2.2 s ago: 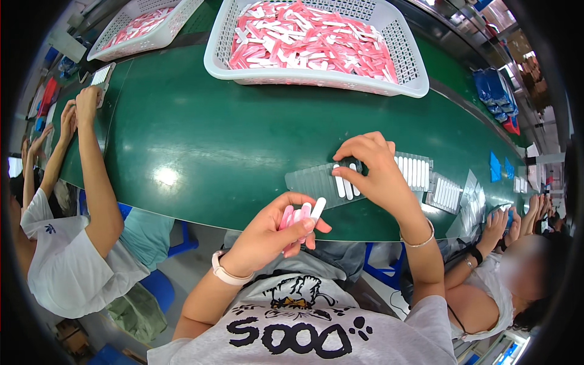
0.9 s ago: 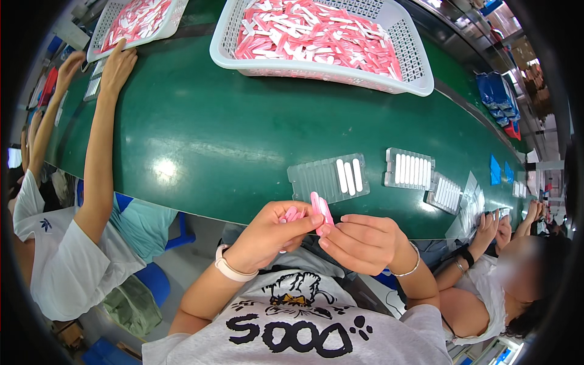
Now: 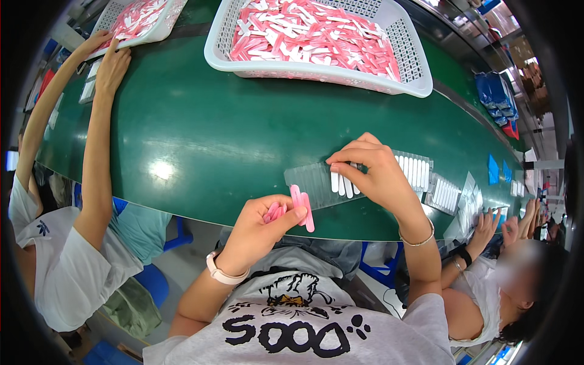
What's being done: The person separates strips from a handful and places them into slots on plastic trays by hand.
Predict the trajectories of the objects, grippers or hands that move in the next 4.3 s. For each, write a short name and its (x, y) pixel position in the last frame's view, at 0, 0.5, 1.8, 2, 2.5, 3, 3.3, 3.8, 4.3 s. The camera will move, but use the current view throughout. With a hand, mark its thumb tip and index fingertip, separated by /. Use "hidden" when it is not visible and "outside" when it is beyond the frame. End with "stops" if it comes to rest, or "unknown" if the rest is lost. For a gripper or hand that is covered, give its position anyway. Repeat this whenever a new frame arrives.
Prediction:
handful of pink and white strips: (285, 211) (284, 210) (278, 209) (279, 209) (281, 212) (277, 210) (279, 213) (275, 218) (270, 213)
pink and white strip: (335, 181) (323, 185) (323, 185) (323, 185) (323, 185) hidden hidden hidden hidden
pink and white strip: (308, 213) (309, 213) (327, 180) (338, 179) hidden hidden hidden hidden hidden
pink and white strip: hidden hidden hidden hidden (309, 202) (323, 181) (317, 183) stops
left hand: (301, 209)/(300, 218) (302, 211)/(303, 218) (295, 207)/(304, 216) (295, 207)/(304, 216) (308, 218)/(310, 225) (302, 205)/(304, 217) (302, 212)/(303, 216) (289, 207)/(303, 206) (284, 207)/(291, 208)
right hand: (335, 171)/(334, 164) (324, 210)/(318, 199) (332, 181)/(329, 173) (342, 183)/(339, 173) (318, 193)/(314, 178) (328, 194)/(328, 183) (321, 209)/(322, 195) (322, 192)/(321, 184) (314, 216)/(313, 208)

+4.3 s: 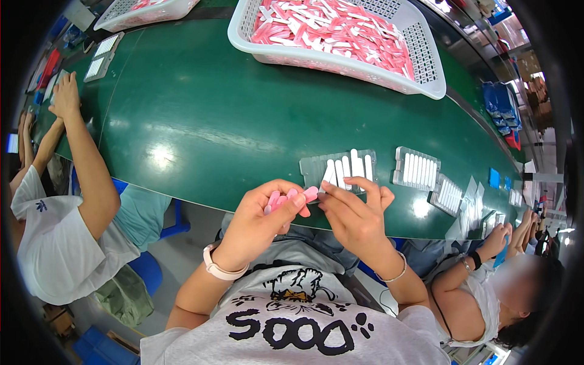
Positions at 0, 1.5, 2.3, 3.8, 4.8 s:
pink and white strip: hidden (319, 161) (314, 170) (306, 170) (307, 169)
left hand: (300, 195)/(306, 198) (299, 205)/(299, 200) (295, 212)/(311, 176) (313, 208)/(338, 180) (310, 203)/(332, 178)
right hand: (325, 207)/(326, 199) (335, 168)/(332, 166) (313, 169)/(314, 141) (343, 170)/(341, 149) (343, 173)/(340, 148)

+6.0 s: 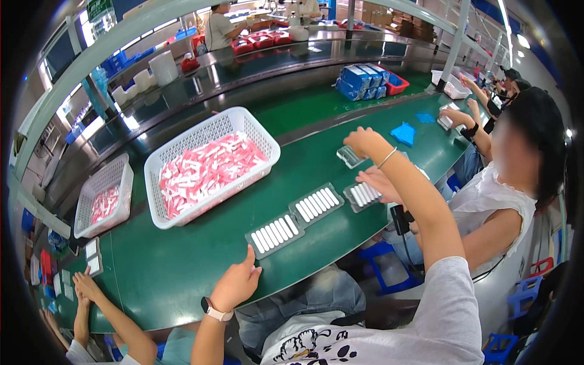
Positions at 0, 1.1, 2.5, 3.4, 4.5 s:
clear slotted plastic tray: (352, 153) (258, 256) stops
pink and white strip: hidden hidden hidden (273, 291) (273, 251)
left hand: (260, 271)/(250, 248) (262, 280)/(262, 288) (248, 269)/(254, 266) (264, 281)/(262, 266) (253, 277)/(279, 284)
right hand: (359, 157)/(348, 145) (272, 284)/(259, 274) (295, 252)/(290, 245) (276, 286)/(269, 276) (268, 286)/(262, 278)

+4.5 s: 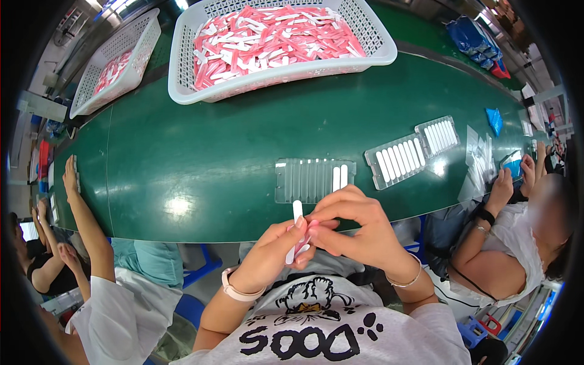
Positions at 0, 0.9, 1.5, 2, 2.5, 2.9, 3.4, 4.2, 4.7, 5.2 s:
handful of pink and white strips: (300, 239) (290, 214) (290, 228) (285, 222) (283, 218) (288, 222) (284, 226) (290, 224) (283, 226) (289, 225)
pink and white strip: (308, 234) (329, 180) (330, 180) (330, 180) (330, 180) (330, 180) (330, 180) (330, 180) (330, 180) hidden
pink and white strip: hidden hidden (325, 196) (320, 184) (320, 181) (320, 181) (320, 181) (320, 181) (320, 181) hidden
pink and white strip: hidden hidden hidden hidden hidden (300, 217) (321, 174) (305, 182) stops
left hand: (302, 213)/(329, 228) (295, 210)/(301, 209) (295, 220)/(312, 207) (291, 218)/(305, 207) (288, 220)/(295, 203) (293, 224)/(305, 214) (285, 229)/(294, 217) (291, 227)/(298, 216) (286, 228)/(290, 211) (293, 229)/(298, 211)
right hand: (318, 232)/(315, 217) (334, 206)/(333, 194) (335, 198)/(336, 190) (326, 212)/(327, 199) (326, 206)/(330, 194) (313, 208)/(311, 205) (335, 163)/(329, 159) (309, 174)/(313, 164) (330, 177)/(334, 155) (304, 219)/(306, 217)

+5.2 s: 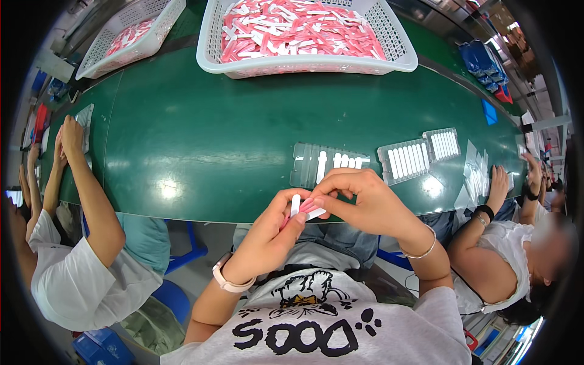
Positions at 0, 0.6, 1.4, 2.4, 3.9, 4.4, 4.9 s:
handful of pink and white strips: (301, 210) (293, 206) (292, 208) (296, 215) (292, 218) (283, 223) (295, 198)
pink and white strip: (310, 203) (333, 166) (329, 167) (329, 167) hidden hidden hidden
pink and white strip: hidden hidden hidden (308, 210) (310, 159) (310, 159) hidden
pink and white strip: hidden hidden hidden hidden (310, 225) (313, 167) (305, 163)
left hand: (305, 214)/(311, 197) (294, 205)/(302, 197) (293, 207)/(300, 199) (303, 218)/(304, 203) (297, 224)/(304, 212) (286, 221)/(297, 223) (294, 195)/(289, 198)
right hand: (318, 204)/(319, 203) (336, 196)/(334, 190) (324, 195)/(327, 175) (315, 203)/(321, 198) (323, 218)/(309, 215) (320, 156)/(325, 152) (310, 161)/(314, 138)

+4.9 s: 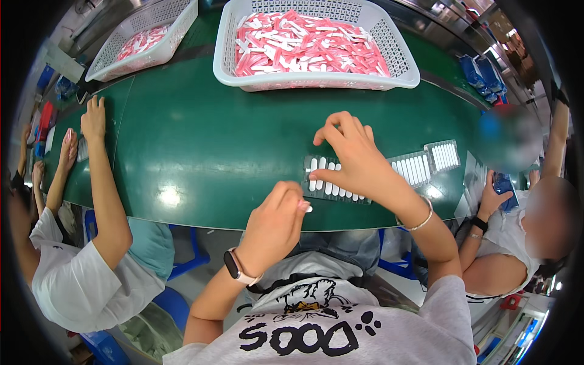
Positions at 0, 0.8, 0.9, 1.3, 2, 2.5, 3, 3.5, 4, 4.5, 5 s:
handful of pink and white strips: (304, 207) (299, 205) (304, 205) (326, 202) (300, 192) (280, 184) (287, 226) (278, 226) (299, 215) (271, 223) (282, 241)
clear slotted plastic tray: (339, 181) (333, 178) (331, 180) (355, 171) (380, 163) stops
clear slotted plastic tray: hidden hidden hidden hidden hidden (484, 186) (346, 175) (296, 183) stops
pink and white strip: (313, 174) (311, 173) (307, 174) (335, 172) hidden hidden hidden hidden hidden hidden hidden
pink and white strip: hidden hidden hidden hidden hidden hidden hidden hidden (307, 198) (323, 182) (323, 176)
pink and white strip: hidden hidden hidden hidden hidden hidden hidden hidden (303, 210) (277, 199) (293, 225)
left hand: (304, 204)/(299, 207) (294, 204)/(291, 204) (290, 201)/(287, 202) (327, 198)/(320, 199) (320, 160)/(322, 180) (271, 171)/(286, 190) (286, 220)/(292, 220) (275, 226)/(289, 218) (291, 222)/(305, 217) (271, 216)/(263, 232) (279, 237)/(268, 255)
right hand: (318, 172)/(322, 150) (331, 203)/(336, 163) (333, 200)/(334, 159) (361, 187)/(355, 147) (439, 154)/(434, 133) (487, 195)/(492, 175) (353, 204)/(353, 141) (296, 220)/(290, 197) (320, 189)/(315, 188) (331, 202)/(326, 186) (304, 223)/(287, 206)

